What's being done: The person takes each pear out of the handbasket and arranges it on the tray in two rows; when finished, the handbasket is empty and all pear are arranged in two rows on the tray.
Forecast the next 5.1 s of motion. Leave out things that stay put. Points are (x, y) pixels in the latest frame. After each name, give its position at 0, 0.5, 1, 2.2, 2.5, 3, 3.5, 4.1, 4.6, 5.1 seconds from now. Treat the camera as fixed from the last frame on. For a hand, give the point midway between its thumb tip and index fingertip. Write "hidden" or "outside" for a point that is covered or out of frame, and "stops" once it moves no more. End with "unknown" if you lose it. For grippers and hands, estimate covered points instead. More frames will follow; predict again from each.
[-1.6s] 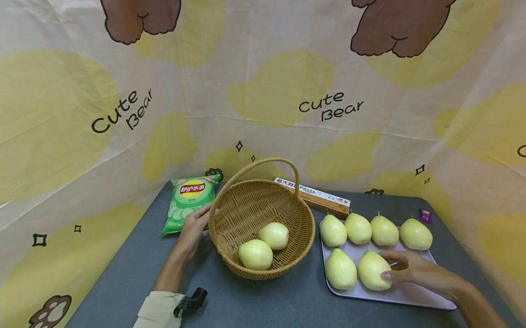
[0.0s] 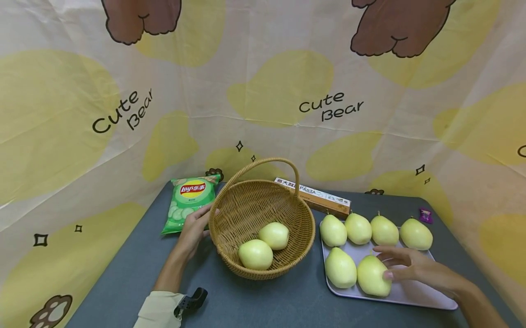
pale yellow pear: (275, 236) (275, 236) (275, 236) (275, 236) (275, 236) (275, 236) (274, 236) (270, 231) (263, 219) (279, 217)
right hand: (379, 260) (370, 232) (325, 211) (257, 206) (259, 212) (261, 221) (266, 237) (262, 230) (257, 216) (276, 212)

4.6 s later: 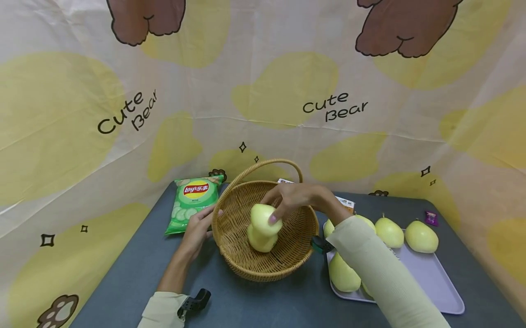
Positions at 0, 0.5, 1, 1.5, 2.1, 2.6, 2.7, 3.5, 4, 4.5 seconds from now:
pale yellow pear: (266, 220) (283, 218) (325, 223) (366, 239) (409, 261) (419, 276) (418, 277) (413, 281) stops
right hand: (260, 217) (280, 213) (324, 220) (367, 233) (414, 255) (423, 267) (420, 268) (415, 271) (417, 271) (416, 258)

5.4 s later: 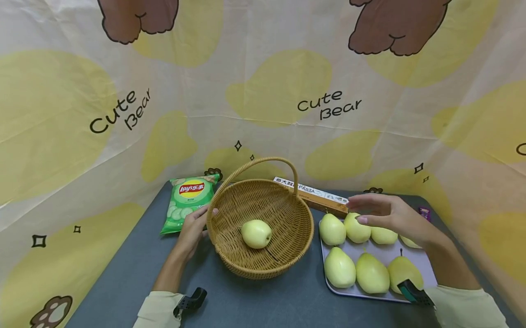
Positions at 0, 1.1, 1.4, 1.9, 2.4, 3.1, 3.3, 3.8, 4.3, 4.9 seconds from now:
pale yellow pear: (256, 233) (256, 233) (256, 233) (256, 233) (256, 233) (256, 234) (256, 234) (250, 223) (261, 215) (300, 216)
right hand: (352, 211) (261, 195) (251, 194) (248, 203) (249, 218) (249, 234) (249, 234) (245, 222) (257, 211) (299, 213)

